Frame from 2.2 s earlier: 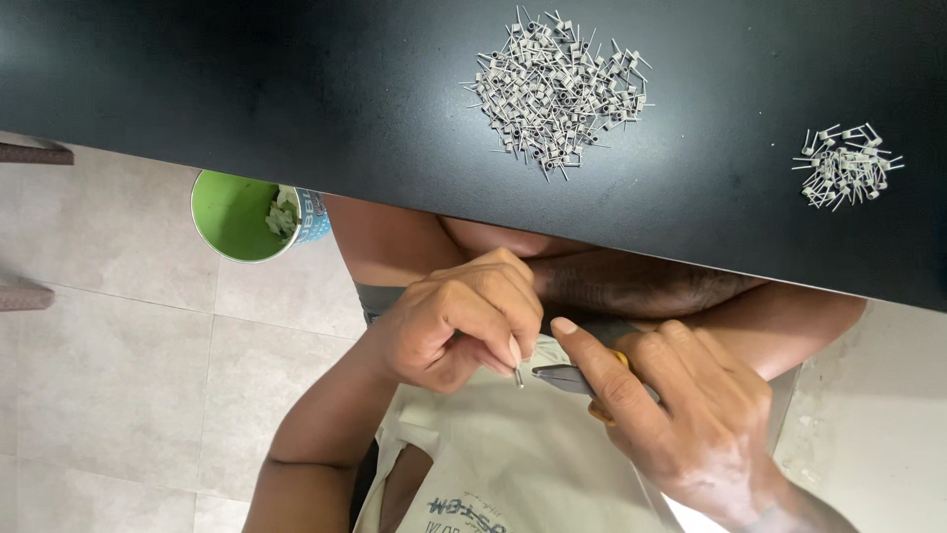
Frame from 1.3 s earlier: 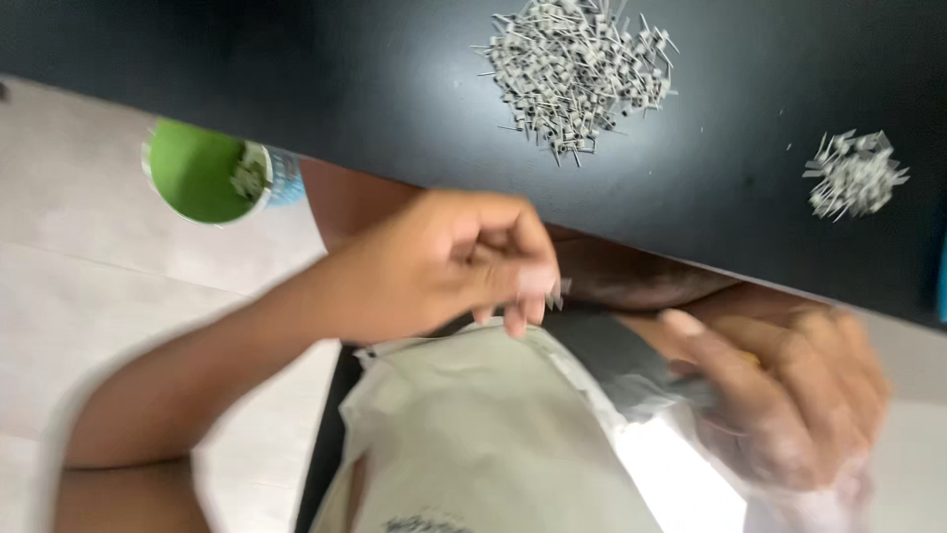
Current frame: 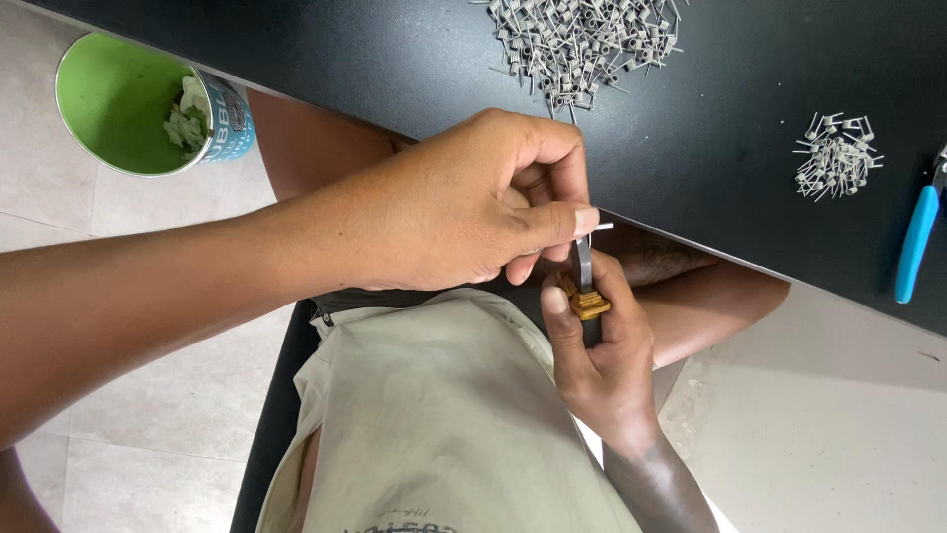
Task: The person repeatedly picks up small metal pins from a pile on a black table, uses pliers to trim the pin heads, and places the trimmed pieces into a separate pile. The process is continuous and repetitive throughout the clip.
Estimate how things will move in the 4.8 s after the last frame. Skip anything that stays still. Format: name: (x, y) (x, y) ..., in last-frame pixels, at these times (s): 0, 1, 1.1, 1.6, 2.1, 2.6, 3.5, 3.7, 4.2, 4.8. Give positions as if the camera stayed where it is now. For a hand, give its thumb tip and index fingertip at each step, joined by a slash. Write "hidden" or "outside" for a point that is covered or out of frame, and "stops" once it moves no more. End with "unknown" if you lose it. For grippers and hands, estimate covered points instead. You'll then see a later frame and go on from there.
yellow and black pliers: (587, 301) (603, 301) (682, 275) outside outside outside outside outside outside (933, 161)
blue wire cutters: (929, 219) (929, 219) (929, 219) (929, 219) (905, 280) (848, 201) (849, 212) (856, 225) outside outside
yellow-handled metal rod tool: (559, 237) (542, 243) (551, 243) (658, 239) (809, 242) (842, 220) (845, 226) (844, 233) (785, 213) (761, 179)
small metal coil pin: (584, 232) (566, 242) (579, 242) (700, 164) (874, 149) (925, 106) (924, 117) (919, 132) (860, 162) (817, 158)
left hand: (594, 220)/(563, 236) (574, 236)/(531, 246) (581, 247)/(547, 254) (666, 170)/(643, 179) (839, 172)/(809, 160) (888, 121)/(843, 130) (901, 126)/(849, 135) (899, 135)/(849, 142) (846, 146)/(801, 165) (805, 147)/(767, 162)
right hand: (553, 293)/(553, 255) (576, 306)/(579, 249) (632, 303)/(646, 238) outside (940, 339)/(817, 257) outside/(745, 180) (940, 251)/(740, 191) (946, 270)/(740, 194) outside (721, 225)/(788, 140)

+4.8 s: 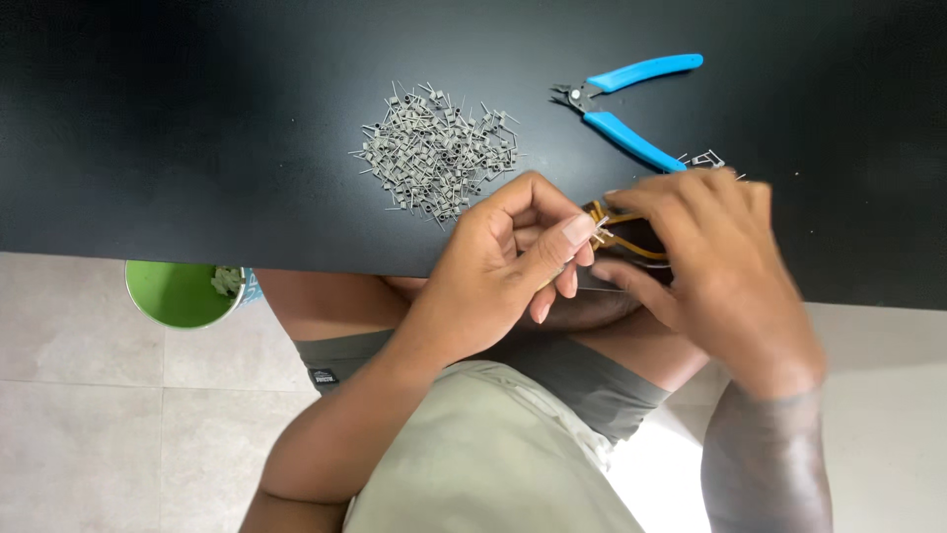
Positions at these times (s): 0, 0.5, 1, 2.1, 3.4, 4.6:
yellow and black pliers: (618, 232) (903, 286) (664, 159) (503, 202) (543, 357) (522, 384)
yellow-handled metal rod tool: (568, 252) (571, 320) (574, 374) (513, 411) (455, 325) (441, 349)
small metal coil pin: hidden hidden hidden (481, 174) (500, 293) (514, 339)
left hand: (584, 225)/(571, 237) (642, 194)/(628, 227) (614, 387)/(594, 400) (547, 419)/(544, 420) (488, 325)/(494, 294) (491, 325)/(469, 374)
right hand: (597, 277)/(619, 203) (845, 288)/(886, 252) (632, 154)/(654, 126) (517, 182)/(491, 171) (558, 357)/(581, 327) (517, 372)/(517, 348)

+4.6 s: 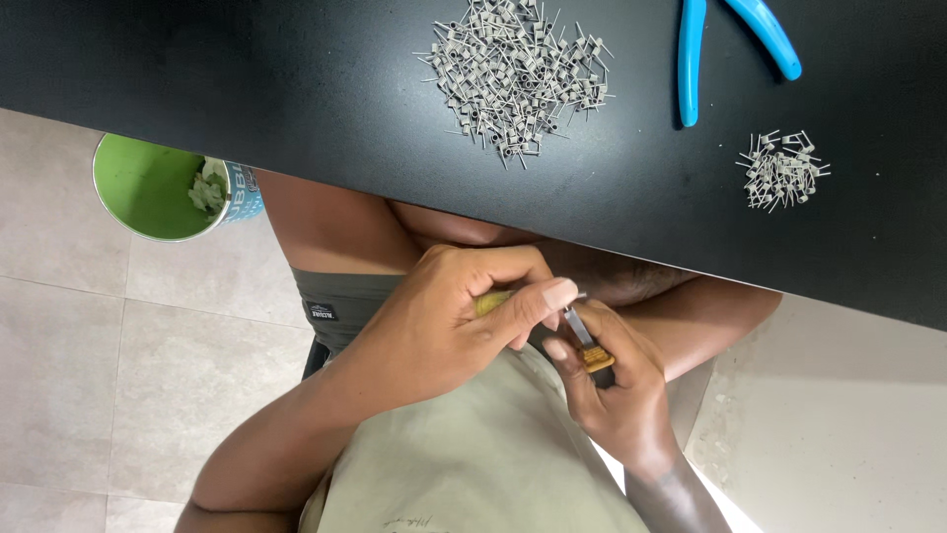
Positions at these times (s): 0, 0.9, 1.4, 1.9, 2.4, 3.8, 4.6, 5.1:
yellow and black pliers: (593, 354) (652, 390) (750, 341) (626, 345) (641, 338) (654, 324) (612, 374) (628, 356)
yellow-handled metal rod tool: (500, 302) (559, 446) (564, 371) (569, 297) (566, 281) (584, 273) (539, 329) (533, 349)
small metal coil pin: (568, 303) (580, 435) (592, 355) (603, 283) (600, 278) (598, 267) (539, 327) (538, 351)
left hand: (566, 284)/(527, 335) (582, 430)/(529, 479) (642, 405)/(638, 443) (597, 282)/(595, 304) (597, 271)/(578, 317) (587, 280)/(589, 266) (530, 320)/(535, 314) (524, 337)/(532, 349)
right hand: (554, 338)/(556, 314) (633, 373)/(603, 359) (671, 382)/(622, 331) (593, 325)/(592, 289) (606, 318)/(605, 290) (653, 303)/(624, 282) (645, 340)/(587, 297) (627, 314)/(584, 282)

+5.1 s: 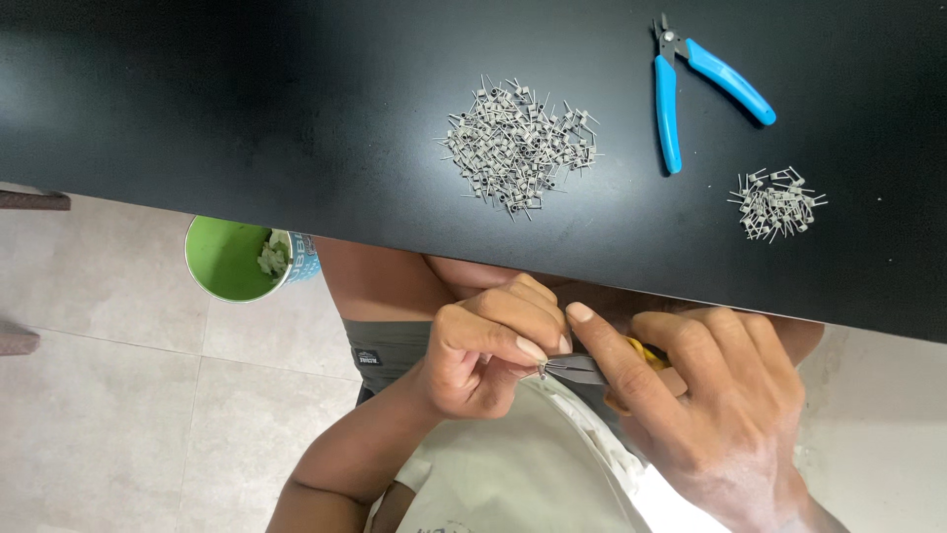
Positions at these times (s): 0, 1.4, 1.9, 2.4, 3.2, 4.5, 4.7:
yellow and black pliers: (624, 370) (620, 381) (615, 408) (594, 407) (593, 406) (596, 368) (591, 367)
yellow-handled metal rod tool: (536, 364) (540, 375) (538, 377) (533, 375) (505, 396) (546, 305) (545, 311)
small metal coil pin: (542, 367) (545, 378) (542, 383) (538, 382) (510, 401) (566, 303) (571, 309)
left hand: (526, 354)/(536, 365) (525, 367)/(540, 376) (530, 384)/(533, 379) (515, 366)/(526, 374) (498, 377)/(501, 385) (579, 292)/(552, 319) (571, 296)/(553, 319)
right hand: (621, 333)/(579, 306) (610, 333)/(583, 316) (602, 372)/(581, 343) (597, 373)/(567, 337) (585, 386)/(558, 347) (568, 370)/(572, 331) (562, 371)/(566, 331)

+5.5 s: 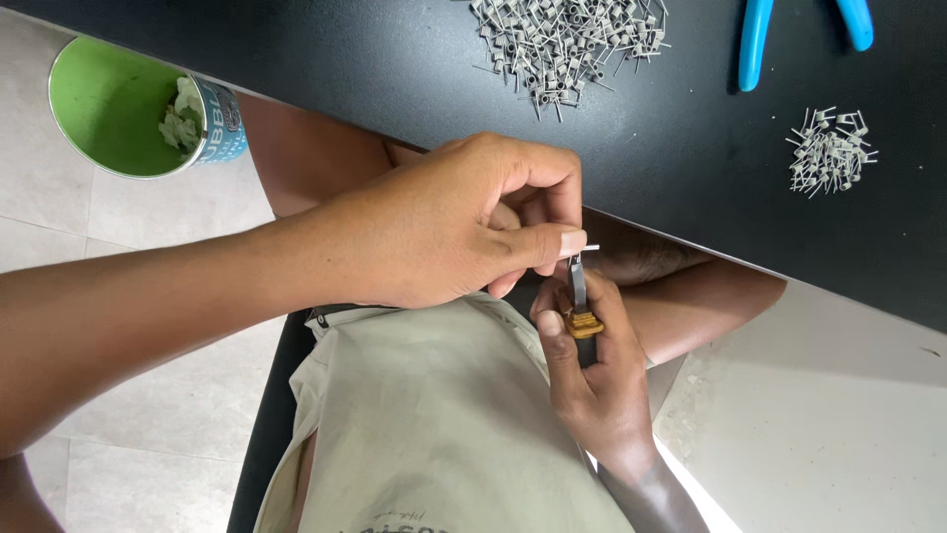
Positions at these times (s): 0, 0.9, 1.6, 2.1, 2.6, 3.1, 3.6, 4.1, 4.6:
yellow and black pliers: (582, 318) (785, 313) (881, 311) (738, 156) (688, 85) (804, 278) (771, 299) (611, 296) (607, 303)
yellow-handled metal rod tool: (547, 252) (584, 238) (566, 313) (555, 356) (542, 361) (585, 248) (587, 264) (547, 237) (541, 227)
small metal coil pin: (574, 252) (617, 240) (791, 151) hidden hidden hidden hidden hidden hidden
small metal coil pin: hidden hidden hidden hidden (631, 38) (680, 217) (664, 243) (600, 220) (591, 217)
left hand: (585, 244)/(555, 259) (633, 227)/(595, 246) (728, 188)/(704, 194) (611, 381)/(583, 412) (599, 386)/(574, 417) (624, 262)/(654, 238) (640, 288)/(655, 245) (586, 241)/(588, 231) (572, 232)/(581, 205)
right hand: (546, 312)/(544, 277) (739, 311)/(746, 243) (860, 268)/(888, 259) (760, 102)/(746, 52) (702, 50)/(679, 30) (690, 208)/(706, 197) (703, 281)/(780, 268) (579, 288)/(585, 236) (573, 288)/(567, 252)

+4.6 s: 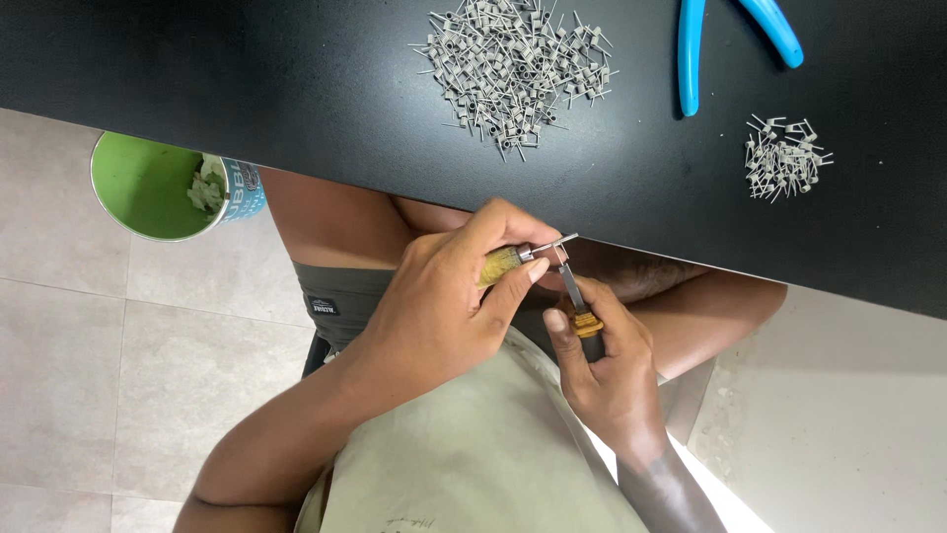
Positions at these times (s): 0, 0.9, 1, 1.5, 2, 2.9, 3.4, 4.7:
yellow and black pliers: (586, 321) (599, 319) (598, 320) (601, 348) (691, 408) (666, 369) (640, 331) (659, 321)
yellow-handled metal rod tool: (509, 261) (531, 282) (532, 281) (504, 298) (524, 343) (572, 451) (573, 282) (564, 310)
small metal coil pin: (558, 246) (571, 263) (570, 262) (564, 294) (575, 334) (604, 441) (612, 264) (605, 274)
left hand: (536, 262)/(542, 238) (552, 266)/(555, 277) (550, 266)/(547, 284) (562, 279)/(550, 321) (584, 404)/(563, 434) (587, 409)/(523, 491) (608, 265)/(605, 289) (606, 250)/(602, 325)
right hand: (553, 311)/(547, 277) (561, 311)/(556, 287) (559, 314)/(549, 295) (567, 331)/(567, 300) (633, 403)/(607, 354) (638, 355)/(615, 342) (606, 318)/(601, 272) (615, 299)/(614, 281)

